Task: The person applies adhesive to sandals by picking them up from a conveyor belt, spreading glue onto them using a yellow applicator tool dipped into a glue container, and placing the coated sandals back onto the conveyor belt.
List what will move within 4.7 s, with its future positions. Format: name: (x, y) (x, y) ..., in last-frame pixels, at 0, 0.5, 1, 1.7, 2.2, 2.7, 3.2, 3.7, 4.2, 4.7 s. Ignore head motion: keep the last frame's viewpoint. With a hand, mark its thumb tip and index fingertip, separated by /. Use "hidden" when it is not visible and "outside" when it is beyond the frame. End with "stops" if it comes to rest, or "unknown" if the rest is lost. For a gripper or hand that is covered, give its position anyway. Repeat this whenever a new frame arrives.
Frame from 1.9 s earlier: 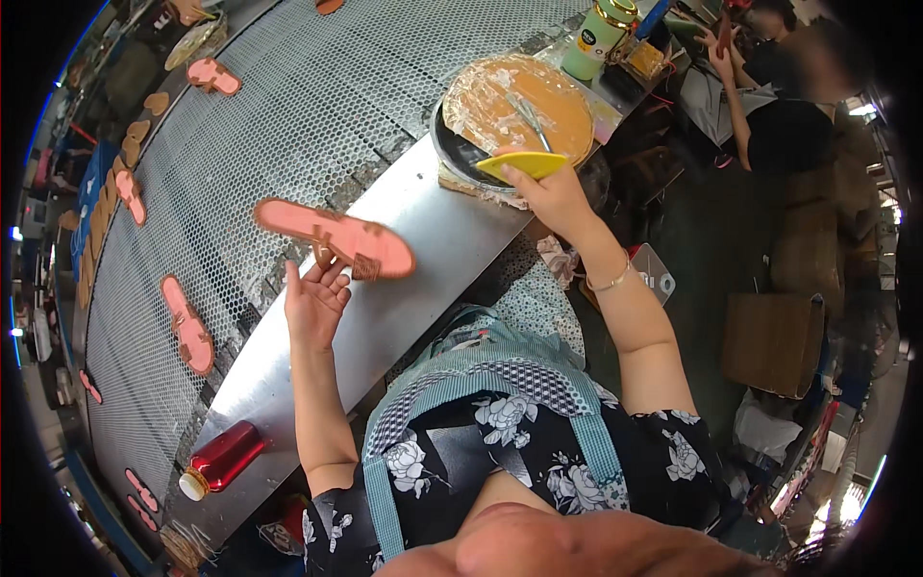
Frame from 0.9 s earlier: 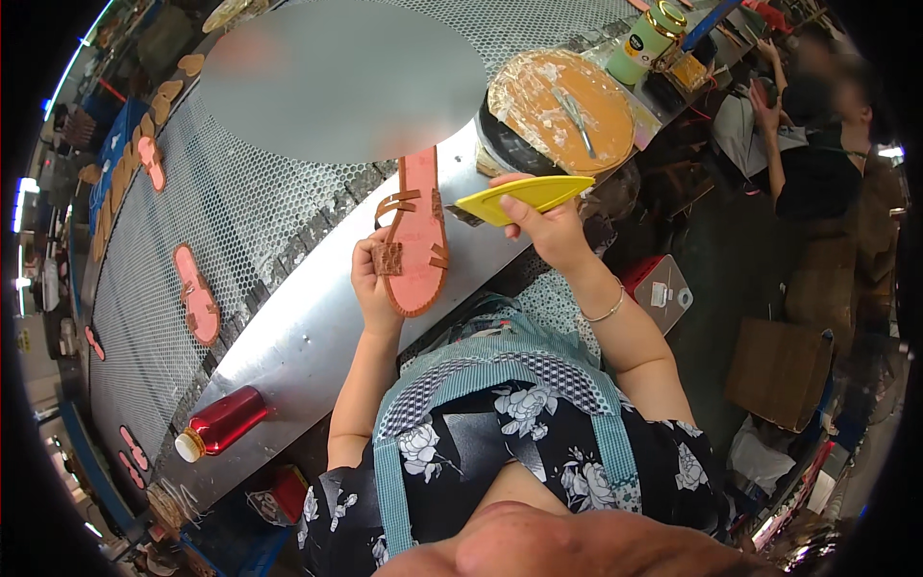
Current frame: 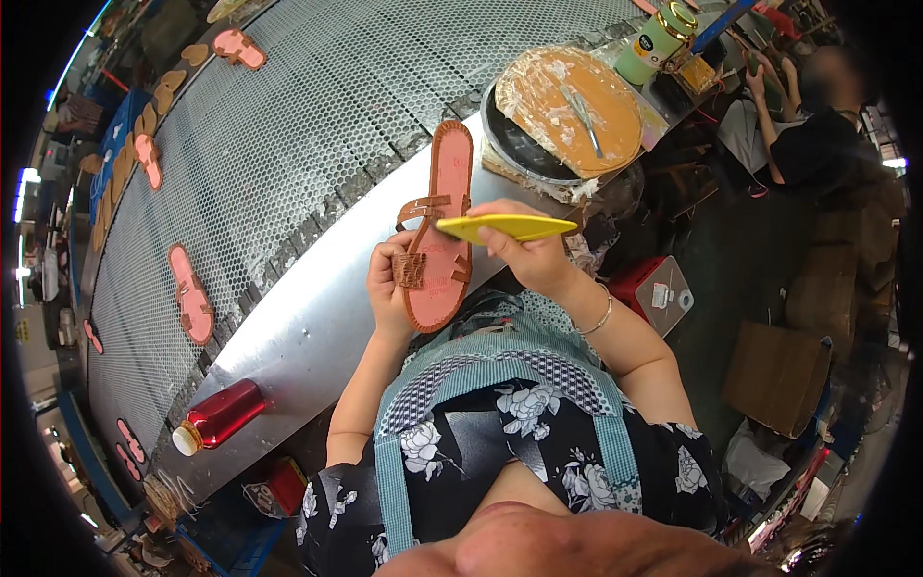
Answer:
yellow glue applicator brush: (505, 228) (485, 280) (484, 307) (524, 205) (529, 190) (515, 188) (522, 187) (528, 185) (533, 187) (535, 189)
brown strapped sandal with pink underside: (441, 226) (438, 204) (394, 180) (421, 173) (365, 162) (260, 181) (252, 193) stops
left hand: (422, 256)/(411, 258) (422, 242)/(410, 240) (366, 213)/(364, 207) (417, 220)/(401, 223) (361, 192)/(355, 193) (263, 197)/(258, 200) (263, 221)/(243, 223) (400, 168)/(376, 150) (423, 169)/(405, 158) (426, 171)/(407, 162)
right hand: (486, 229)/(473, 211) (463, 278)/(456, 262) (465, 303)/(446, 294) (505, 209)/(498, 192) (514, 195)/(507, 178) (511, 187)/(502, 177) (518, 186)/(508, 176) (526, 185)/(516, 172) (534, 184)/(520, 174) (536, 186)/(523, 177)

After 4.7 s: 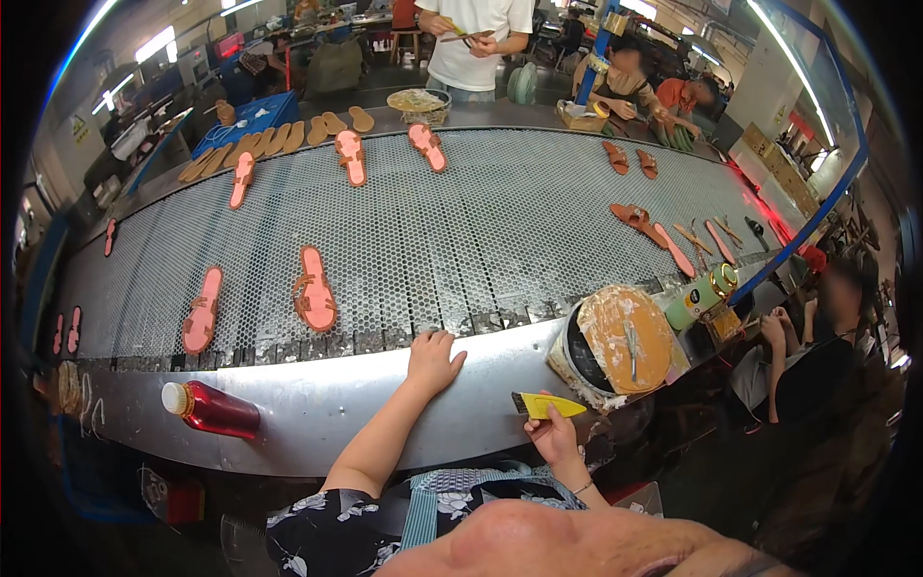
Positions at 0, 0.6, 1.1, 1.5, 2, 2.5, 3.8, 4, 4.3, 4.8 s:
yellow glue applicator brush: (548, 407) (562, 399) (565, 395) (568, 392) (572, 391) (579, 390) (565, 374) stops
left hand: (463, 354)/(451, 338) (474, 344)/(463, 330) (478, 343)/(469, 327) (483, 340)/(473, 325) (487, 340)/(477, 324) (492, 339)/(484, 323) (607, 258)/(614, 244) (620, 244)/(631, 233) (614, 234)/(618, 226) (621, 225)/(615, 222)

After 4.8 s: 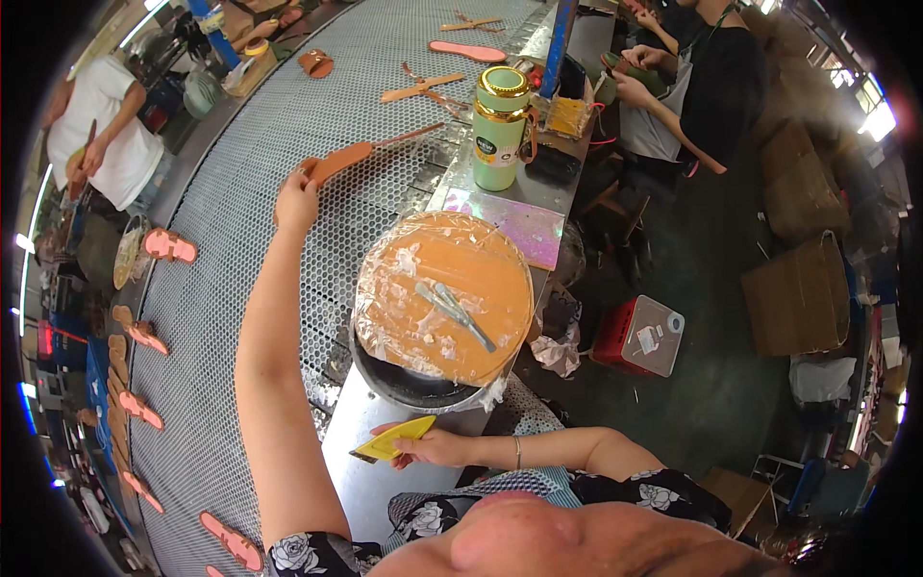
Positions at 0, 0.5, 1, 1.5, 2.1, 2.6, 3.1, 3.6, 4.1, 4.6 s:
yellow glue applicator brush: (394, 440) (400, 436) (402, 436) (397, 444) (400, 446) (398, 448) (398, 450) (400, 445) (413, 450) (489, 386)
brown strapped sandal with pink underside: (330, 164) (335, 143) (370, 167) (343, 172) (343, 172) (343, 172) (341, 178) (344, 180) (241, 401) (352, 509)
pink strapless insole: (408, 136) (418, 145) (418, 145) (420, 160) (416, 167) (406, 175) (390, 186) stops
left hand: (320, 181)/(313, 183) (345, 183)/(346, 179) (345, 194)/(340, 186) (394, 183)/(386, 166) (375, 162)/(369, 166) (362, 173)/(360, 171) (352, 178)/(346, 186) (340, 178)/(339, 182) (285, 315)/(284, 293) (427, 539)/(409, 507)
right hand: (397, 440)/(375, 430) (401, 439)/(380, 430) (406, 438)/(384, 429) (403, 443)/(381, 433) (403, 447)/(380, 437) (402, 446)/(381, 440) (402, 447)/(380, 441) (403, 445)/(381, 438) (408, 465)/(392, 449) (471, 395)/(460, 377)

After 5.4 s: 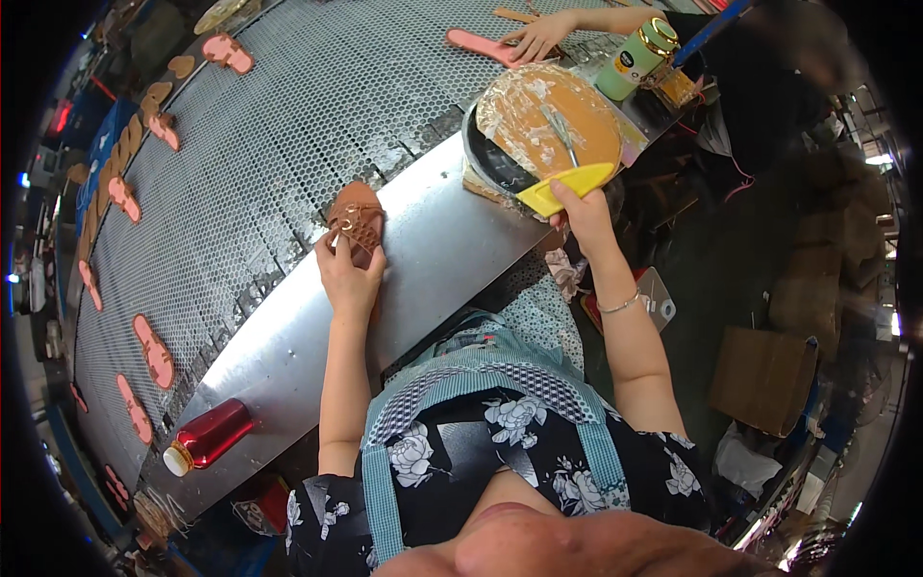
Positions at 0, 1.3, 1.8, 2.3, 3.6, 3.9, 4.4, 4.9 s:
yellow glue applicator brush: (564, 188) (481, 277) (488, 301) (488, 304) (578, 136) (564, 140) (569, 158) (553, 180)
brown strapped sandal with pink underside: (356, 238) (444, 242) (433, 188) (433, 169) (416, 176) (411, 180) (489, 154) (522, 157)
left hand: (376, 248)/(346, 235) (391, 240)/(422, 225) (374, 196)/(408, 180) (367, 181)/(397, 160) (378, 239)/(366, 210) (388, 229)/(379, 216) (442, 208)/(436, 205) (482, 213)/(473, 208)
right hand: (551, 184)/(544, 187) (462, 273)/(454, 258) (468, 299)/(453, 286) (476, 298)/(458, 288) (568, 140)/(563, 142) (561, 137)/(557, 140) (566, 150)/(552, 148) (536, 181)/(527, 169)

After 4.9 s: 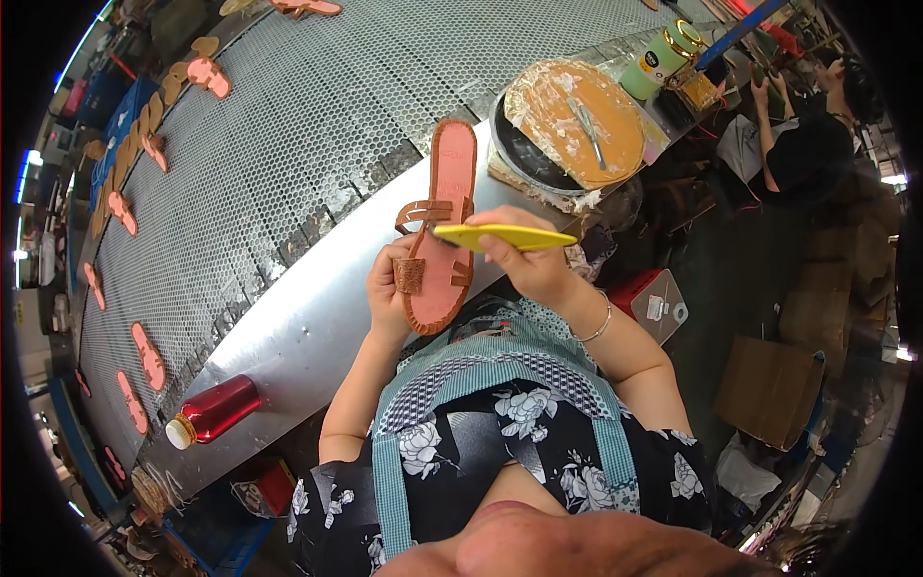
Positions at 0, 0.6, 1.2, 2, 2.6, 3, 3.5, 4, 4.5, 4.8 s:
yellow glue applicator brush: (505, 237) (497, 286) (492, 297) (522, 195) (537, 197) (531, 198) (527, 197) (521, 195) stops
brown strapped sandal with pink underside: (443, 228) (447, 204) (412, 173) (188, 243) (199, 238) (186, 268) (186, 254) (177, 267) stops
left hand: (429, 266)/(420, 259) (429, 239)/(423, 233) (398, 196)/(392, 192) (191, 255)/(186, 255) (192, 262)/(188, 261) (204, 280)/(185, 291) (223, 257)/(207, 276) (321, 159)/(294, 157) (317, 161)/(289, 159) (313, 164)/(285, 161)
right hand: (483, 239)/(473, 222) (472, 283)/(466, 269) (485, 287)/(466, 278) (521, 190)/(507, 184) (535, 191)/(524, 185) (528, 195)/(517, 188) (524, 192)/(512, 182) stops

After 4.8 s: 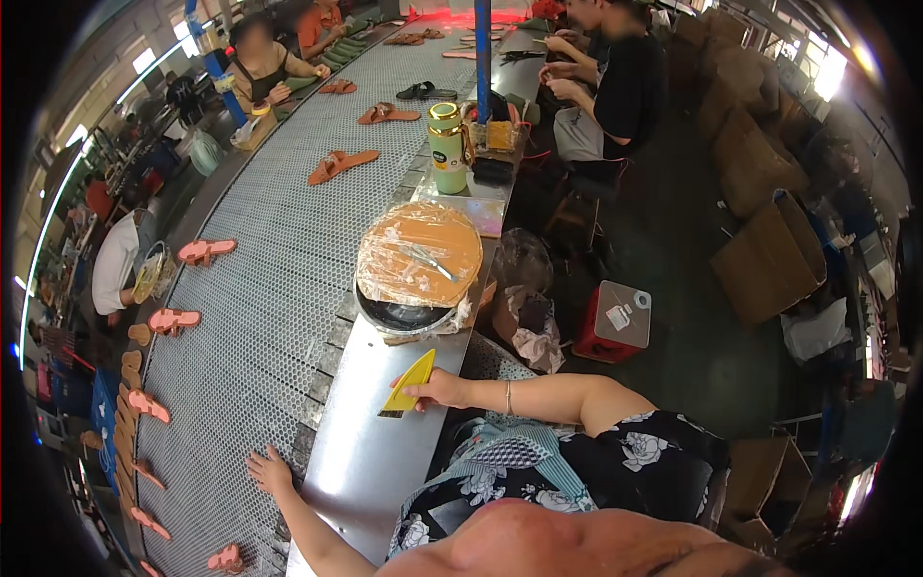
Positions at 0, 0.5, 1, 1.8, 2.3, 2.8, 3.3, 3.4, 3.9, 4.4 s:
yellow glue applicator brush: (408, 384) (413, 378) (511, 262) (542, 234) (527, 240) (490, 280) (430, 300) (429, 286) (433, 294) (402, 352)
brown strapped sandal with pink underside: (342, 164) (342, 164) (342, 164) (336, 175) (284, 260) (359, 428) (365, 432) (366, 431) (355, 404) (383, 397)
left hand: (269, 446)/(250, 452) (268, 450)/(250, 456) (280, 340)/(262, 329) (335, 196)/(336, 187) (278, 281)/(278, 271) (346, 452)/(344, 438) (390, 435)/(356, 437) (387, 429)/(353, 432) (326, 410)/(344, 386) (350, 401)/(374, 375)
right hand: (404, 390)/(392, 386) (411, 382)/(397, 377) (506, 262)/(495, 251) (545, 231)/(536, 224) (530, 239)/(520, 231) (478, 283)/(467, 276) (427, 304)/(421, 297) (426, 295)/(426, 292) (423, 298)/(419, 302) (391, 356)/(374, 345)

